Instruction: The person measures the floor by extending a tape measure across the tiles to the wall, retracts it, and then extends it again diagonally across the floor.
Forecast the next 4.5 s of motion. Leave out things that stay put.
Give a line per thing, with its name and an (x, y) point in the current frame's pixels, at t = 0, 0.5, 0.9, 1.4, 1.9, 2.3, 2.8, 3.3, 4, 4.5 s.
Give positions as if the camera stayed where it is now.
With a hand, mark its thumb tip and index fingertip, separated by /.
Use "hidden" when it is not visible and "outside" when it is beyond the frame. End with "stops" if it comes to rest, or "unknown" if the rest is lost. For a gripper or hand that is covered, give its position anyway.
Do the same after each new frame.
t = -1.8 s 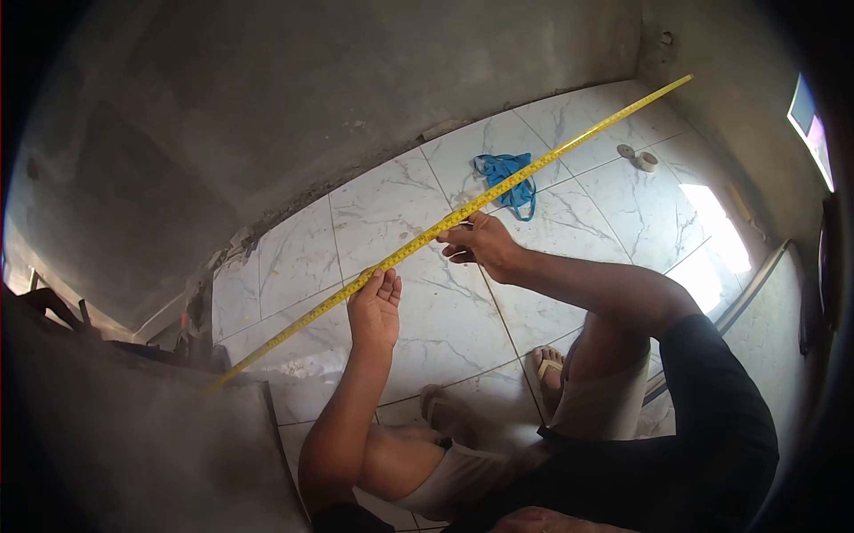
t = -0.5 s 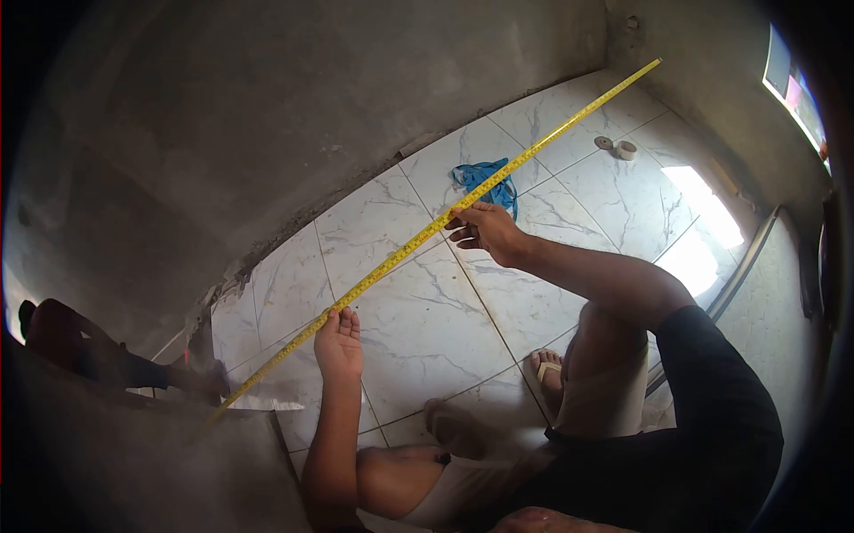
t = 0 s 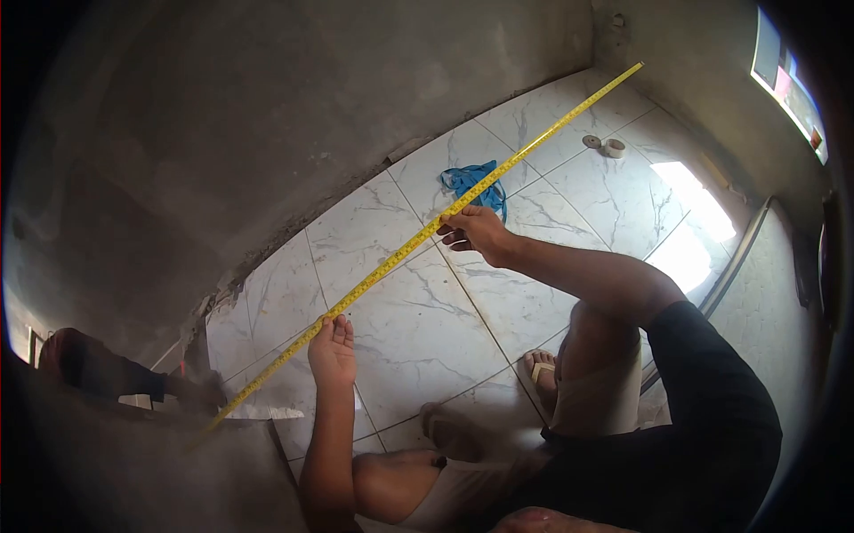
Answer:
yellow tape measure: (427, 232) (438, 222) (455, 216) stops
left hand: (325, 320)/(327, 318) (326, 323)/(328, 315) (319, 328)/(319, 321) (317, 331)/(311, 325) (322, 331)/(316, 326) (327, 331)/(320, 324) (329, 332)/(323, 324) (333, 332)/(328, 324) (335, 332)/(332, 324) (340, 333)/(337, 323)
right hand: (446, 217)/(443, 224) (454, 211)/(451, 216) (478, 202)/(474, 207) stops

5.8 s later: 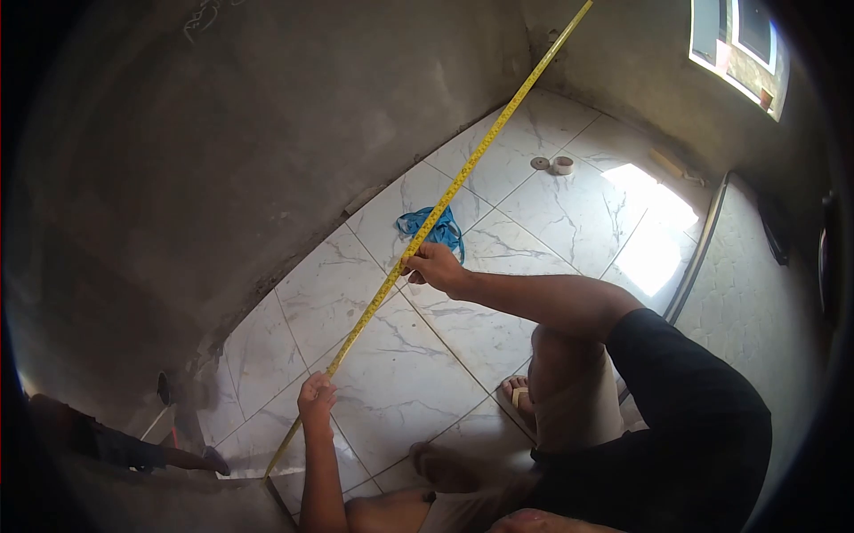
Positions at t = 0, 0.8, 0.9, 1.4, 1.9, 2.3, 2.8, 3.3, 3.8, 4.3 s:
left hand: (328, 383)/(321, 375) (325, 385)/(319, 378) (325, 385)/(320, 378) (359, 398)/(354, 389) (352, 394)/(345, 385) (354, 396)/(348, 387) stops

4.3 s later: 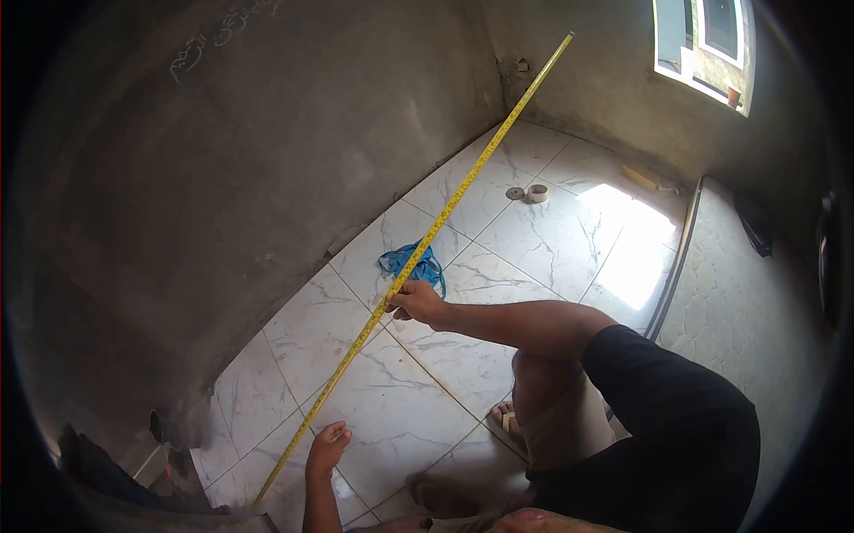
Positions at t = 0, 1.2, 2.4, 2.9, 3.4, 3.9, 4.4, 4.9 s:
yellow tape measure: (391, 292) (393, 292) (392, 293) (392, 298) (410, 290) (443, 293) (417, 307) (424, 310)
left hand: (350, 434)/(343, 426) (353, 438)/(345, 429) (347, 436)/(337, 425) (324, 428)/(310, 418) (343, 442)/(333, 433) (358, 439)/(363, 438) (359, 417)/(360, 410) (356, 425)/(353, 412)
right hand: (388, 297)/(387, 303) (390, 299)/(388, 305) (389, 299)/(387, 305) (398, 289)/(394, 294) (420, 265)/(419, 270) (453, 264)/(453, 267) (404, 332)/(404, 339) (429, 299)/(423, 306)

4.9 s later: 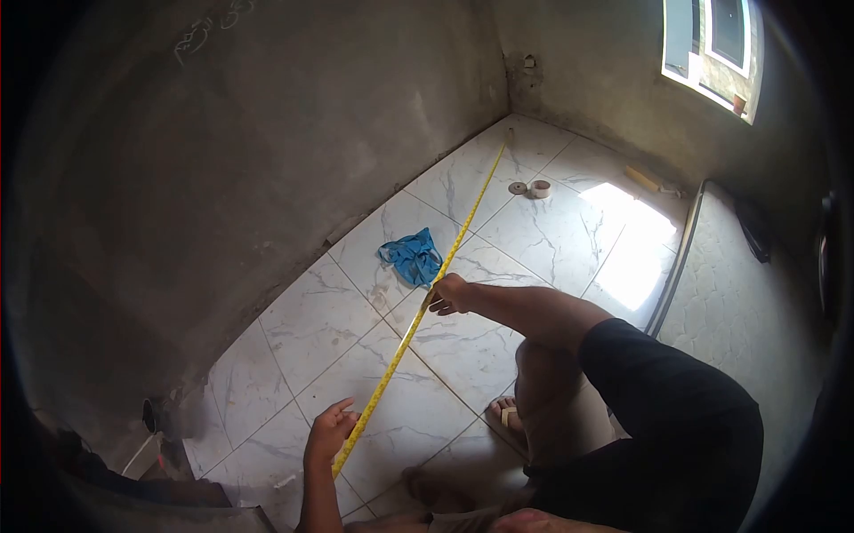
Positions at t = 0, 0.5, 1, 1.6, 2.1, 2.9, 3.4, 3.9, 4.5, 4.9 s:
yellow tape measure: (427, 300) (429, 302) (422, 299) (430, 283) (429, 290) (417, 320) (415, 325) (412, 334) (417, 328) (417, 325)
left hand: (356, 417)/(353, 403) (373, 426)/(373, 405) (358, 430)/(361, 411) (359, 425)/(361, 408) (362, 424)/(360, 405) (364, 427)/(359, 409) (363, 428)/(362, 414) (367, 431)/(350, 398) (383, 438)/(364, 402) (382, 439)/(365, 406)
right hand: (432, 289)/(426, 296) (435, 280)/(433, 283) (442, 286)/(428, 275) (410, 322)/(413, 317) (410, 346)/(409, 337) (425, 326)/(424, 319) (424, 325)/(422, 322) (421, 332)/(419, 328) (427, 325)/(425, 323) (430, 318)/(426, 315)

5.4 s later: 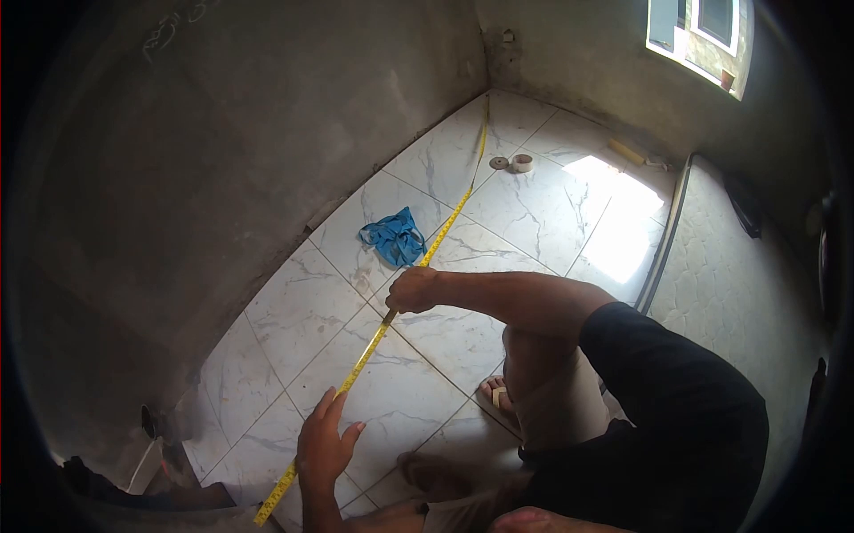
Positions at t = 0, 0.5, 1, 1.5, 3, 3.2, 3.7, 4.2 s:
yellow tape measure: (392, 313) (397, 304) (394, 305) (386, 318) (384, 319) (377, 329) (381, 318) (378, 321)
left hand: (362, 428)/(341, 397) (359, 423)/(337, 390) (357, 421)/(336, 388) (359, 421)/(337, 388) (356, 425)/(337, 398) (353, 424)/(333, 397) (349, 423)/(329, 396) (341, 423)/(321, 396)
right hand: (404, 313)/(404, 306) (410, 301)/(409, 295) (408, 302)/(407, 296) (399, 315)/(397, 309) (394, 316)/(394, 310) (390, 326)/(388, 319) (393, 318)/(391, 310) (390, 320)/(389, 312)

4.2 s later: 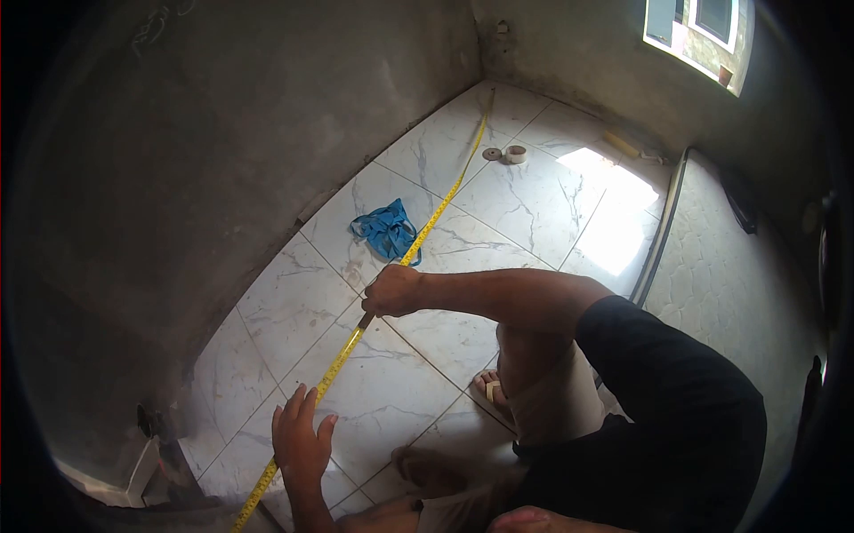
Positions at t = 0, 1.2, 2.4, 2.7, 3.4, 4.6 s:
yellow tape measure: (368, 317) (366, 320) (376, 310) (370, 314) (374, 315) (392, 303)
left hand: (333, 422)/(312, 394) (340, 428)/(320, 401) (343, 429)/(323, 401) (342, 429)/(321, 401) (345, 430)/(326, 402) (353, 429)/(333, 400)
right hand: (381, 315)/(380, 307) (379, 317)/(378, 311) (387, 303)/(386, 300) (384, 306)/(382, 302) (387, 309)/(386, 304) (406, 296)/(402, 295)

